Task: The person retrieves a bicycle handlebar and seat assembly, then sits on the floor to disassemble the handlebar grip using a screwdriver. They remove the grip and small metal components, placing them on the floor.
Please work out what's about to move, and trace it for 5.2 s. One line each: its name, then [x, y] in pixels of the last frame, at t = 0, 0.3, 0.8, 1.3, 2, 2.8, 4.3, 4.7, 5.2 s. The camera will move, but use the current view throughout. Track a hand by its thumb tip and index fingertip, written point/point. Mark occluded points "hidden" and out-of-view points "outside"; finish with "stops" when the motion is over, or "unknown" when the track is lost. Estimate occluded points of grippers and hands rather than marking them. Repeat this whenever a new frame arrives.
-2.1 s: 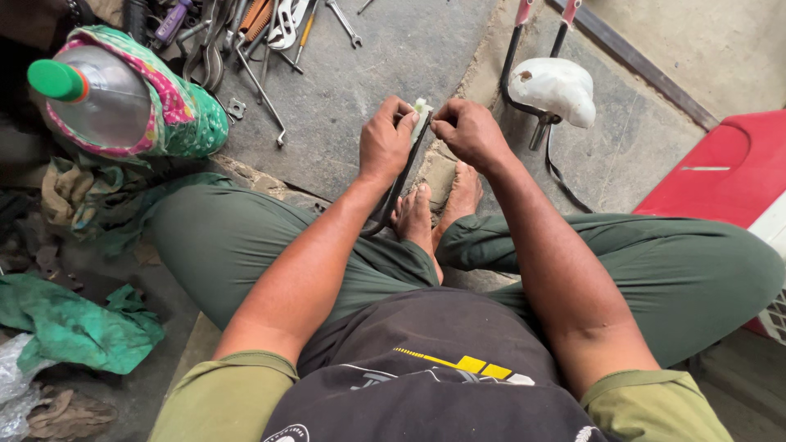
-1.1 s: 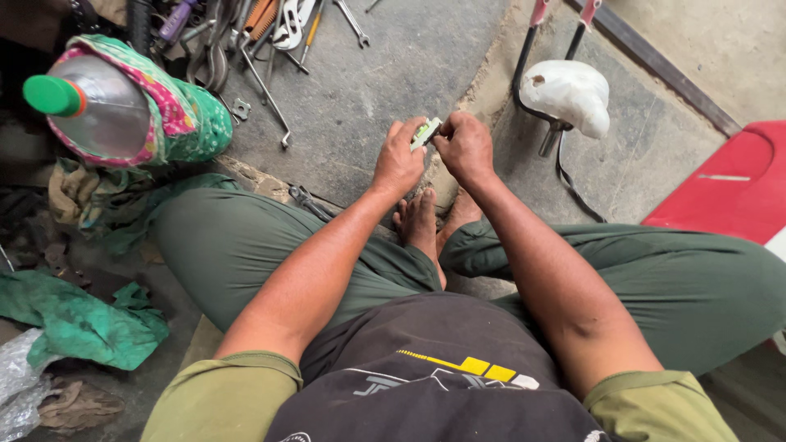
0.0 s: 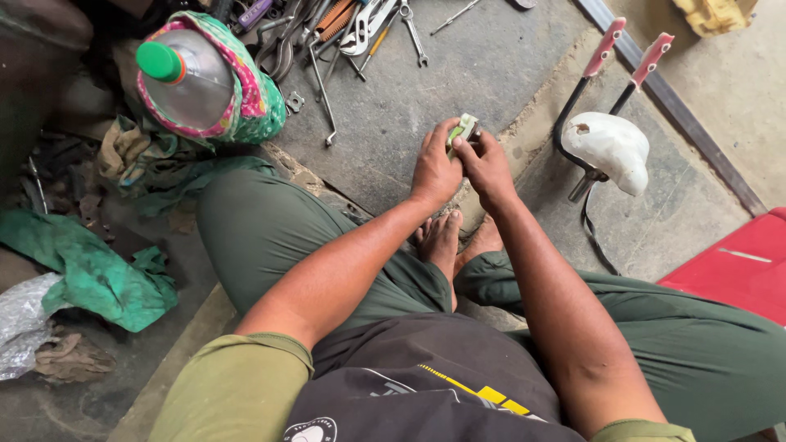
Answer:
black bent tube frame with pale green plastic bracket: [457, 142] [461, 183] [462, 174] [457, 178] [444, 184] [436, 188] stops
purple-handled screwdriver: [255, 12] [255, 12] [255, 12] [255, 12] [255, 12] [255, 12] [255, 12] [295, 33] [348, 60]
left hand: [459, 147]/[453, 119] [462, 146]/[461, 129] [449, 127]/[460, 129] [442, 131]/[450, 127] [442, 139]/[441, 135] [399, 143]/[386, 103] [389, 147]/[382, 107] [407, 153]/[387, 128] [380, 117]/[372, 122]
right hand: [460, 142]/[460, 140] [488, 135]/[484, 128] [460, 144]/[463, 122] [454, 147]/[473, 114] [466, 147]/[484, 127] [481, 90]/[484, 87] [307, 2]/outside [251, 22]/[256, 25] [360, 79]/[344, 44]

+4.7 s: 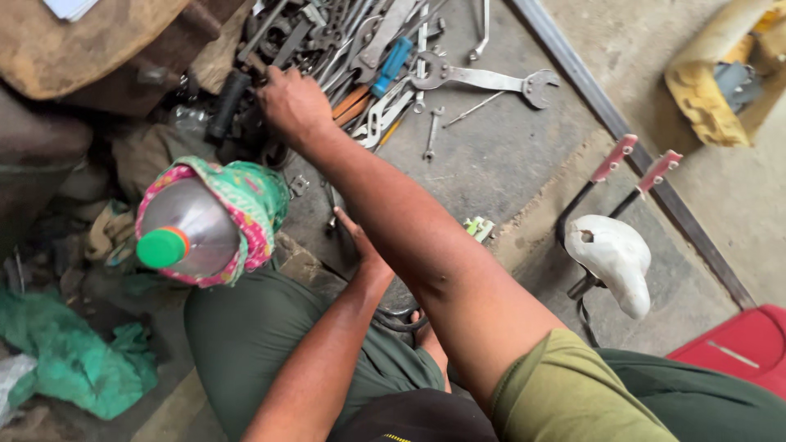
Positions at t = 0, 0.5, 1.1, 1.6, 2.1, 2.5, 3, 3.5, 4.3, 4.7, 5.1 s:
black bent tube frame with pale green plastic bracket: [424, 301] [424, 301] [424, 301] [457, 285] [529, 339] [519, 366] [508, 366] [507, 357] [497, 344] [498, 337] [499, 325]
purple-handled screwdriver: [310, 124] [358, 163] [399, 200] [453, 261] [483, 271] [485, 309] [468, 337] [472, 388] [472, 392] [472, 385] [475, 382]
small silver wrench: [432, 133] [432, 133] [432, 133] [547, 190] [568, 263] [588, 332] [617, 434] [568, 420] [564, 411] [569, 413] [583, 421]
left hand: [408, 224]/[390, 196] [384, 185]/[375, 186] [413, 202]/[406, 210] [451, 284]/[447, 266] [493, 288]/[495, 265] [480, 332]/[501, 301] [460, 351]/[474, 330] [463, 400]/[481, 381] [465, 402]/[478, 388] [464, 397]/[475, 377] [463, 396]/[476, 376]
right hand: [260, 97]/[265, 98] [369, 178]/[357, 149] [427, 142]/[440, 123] [516, 174]/[513, 189] [556, 272]/[574, 242] [539, 339]/[545, 311] [569, 367]/[564, 347] [525, 380]/[516, 366] [523, 371]/[512, 366] [522, 373]/[514, 364] [546, 391]/[543, 370]

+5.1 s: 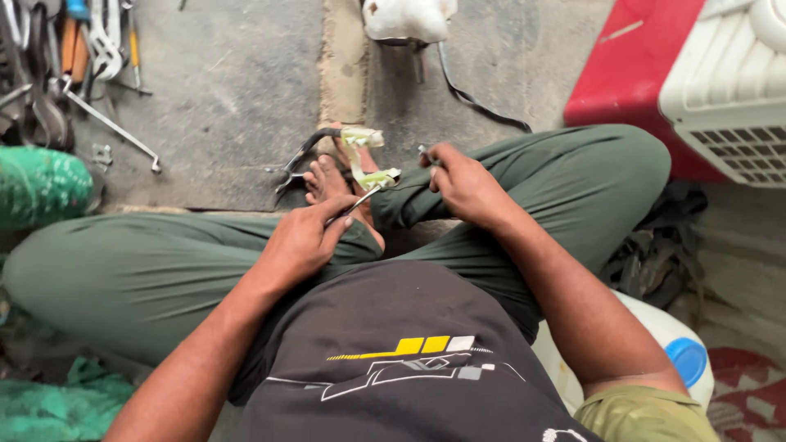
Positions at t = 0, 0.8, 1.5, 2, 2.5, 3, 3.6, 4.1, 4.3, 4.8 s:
black bent tube frame with pale green plastic bracket: [350, 150] [350, 150] [350, 150] [350, 150] [350, 150] [350, 150] [350, 150] [335, 142] [325, 144] [336, 130]
purple-handled screwdriver: [354, 205] [357, 192] [358, 193] [359, 193] [364, 192] [365, 189] [365, 191] [341, 189] [346, 195] [344, 189]
small silver wrench: [426, 156] [403, 170] [417, 158] [403, 166] [406, 169] [409, 169] [407, 165] [384, 163] [385, 165] [390, 158]
left hand: [348, 222]/[354, 200] [350, 215]/[355, 191] [347, 219]/[353, 191] [349, 218]/[356, 188] [357, 211]/[357, 200] [362, 205]/[360, 195] [363, 198]/[373, 194] [338, 202]/[342, 189] [345, 205]/[348, 194] [346, 199]/[347, 191]
right hand: [430, 172]/[424, 159] [410, 182]/[404, 170] [421, 151]/[414, 153] [405, 150]/[407, 158] [412, 174]/[418, 174] [412, 182]/[412, 169] [408, 176]/[406, 159] [389, 176]/[382, 156] [387, 177]/[382, 156] [390, 170]/[386, 152]

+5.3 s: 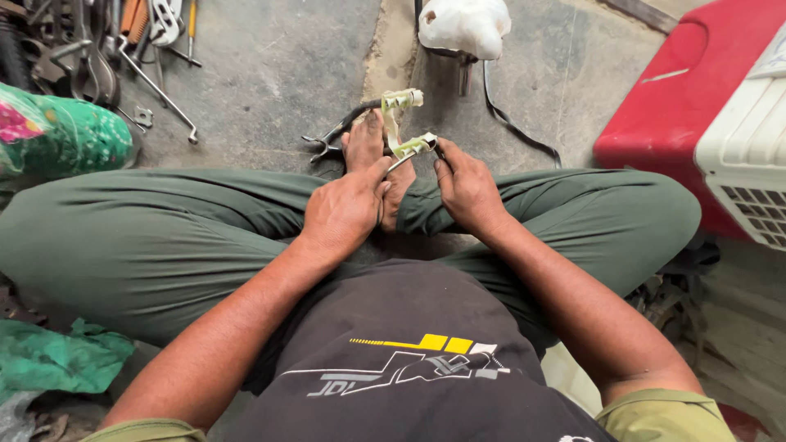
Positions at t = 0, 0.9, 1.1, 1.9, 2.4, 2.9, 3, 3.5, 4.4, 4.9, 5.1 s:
small silver wrench: [438, 151] [433, 155] [423, 168] [438, 145] [441, 148] [434, 153] [431, 154] [444, 137] [445, 146] [433, 154] [435, 152]
left hand: [387, 186]/[389, 160] [387, 188]/[383, 168] [384, 187]/[382, 164] [381, 185]/[377, 164] [393, 177]/[378, 179] [398, 173]/[385, 174] [397, 173]/[384, 174] [386, 176]/[375, 168] [393, 175]/[385, 172] [394, 176]/[392, 164] [394, 175]/[388, 167]
right hand: [437, 161]/[436, 139] [427, 164]/[428, 160] [425, 175]/[428, 174] [445, 153]/[440, 145] [443, 162]/[445, 140] [424, 157]/[431, 139] [425, 157]/[428, 143] [461, 142]/[444, 132] [452, 158]/[446, 146] [423, 149]/[417, 131] [420, 125]/[412, 109]

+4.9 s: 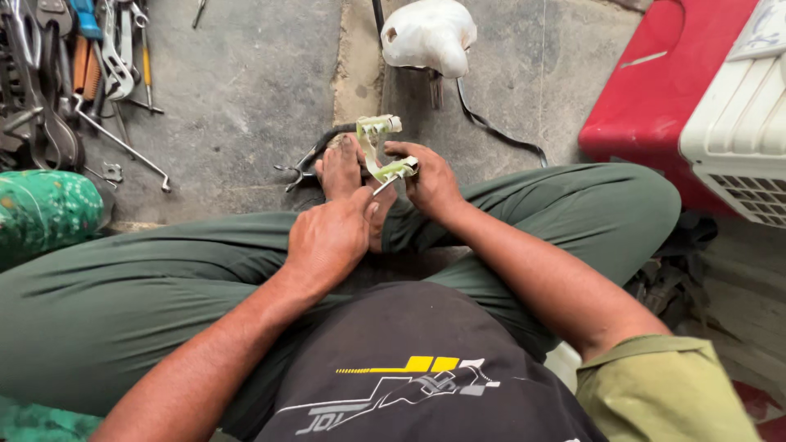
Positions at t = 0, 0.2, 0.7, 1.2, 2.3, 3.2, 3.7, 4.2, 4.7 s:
black bent tube frame with pale green plastic bracket: [366, 141] [366, 141] [366, 141] [366, 141] [366, 141] [366, 141] [366, 141] [365, 172] [365, 171]
purple-handled screwdriver: [376, 192] [375, 191] [373, 189] [371, 191] [368, 191] [367, 191] [344, 200] [356, 197] [368, 213]
small silver wrench: [413, 172] [415, 171] [420, 168] [415, 99] hidden [429, 152] [454, 142] hidden hidden
left hand: [373, 208]/[370, 194] [372, 207]/[366, 197] [369, 205]/[366, 193] [369, 205]/[362, 197] [367, 207]/[358, 198] [368, 206]/[358, 199] [339, 213]/[341, 199] [383, 209]/[361, 188] [386, 216]/[372, 206]
right hand: [402, 167]/[393, 150] [395, 147]/[384, 132] [432, 193]/[440, 186] [429, 104]/[431, 100] [410, 146]/[416, 169] [410, 154]/[409, 160] [453, 159]/[457, 153] [507, 158]/[507, 158] [454, 153]/[460, 142]

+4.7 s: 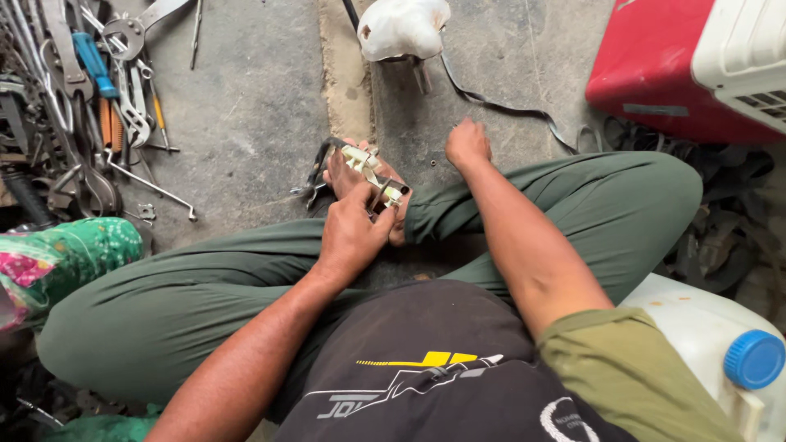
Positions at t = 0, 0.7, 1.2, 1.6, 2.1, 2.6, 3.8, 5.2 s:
black bent tube frame with pale green plastic bracket: [360, 166] [357, 185] [346, 189] [339, 188] [334, 191] [339, 190] [348, 179] [341, 178]
purple-handled screwdriver: [373, 206] [350, 205] [342, 209] [340, 207] [329, 202] [330, 200] [370, 191] [343, 196]
left hand: [391, 207]/[377, 199] [372, 210]/[366, 202] [368, 215]/[364, 195] [367, 208]/[370, 193] [354, 202]/[354, 194] [356, 197]/[363, 201] [400, 221]/[382, 181] [345, 205]/[349, 179]
right hand: [459, 136]/[464, 125] [379, 220]/[370, 195] [388, 199]/[388, 192] [376, 193]/[378, 199] [374, 205]/[369, 179] [371, 203]/[371, 188] [400, 204]/[394, 165] [395, 141]/[389, 135]

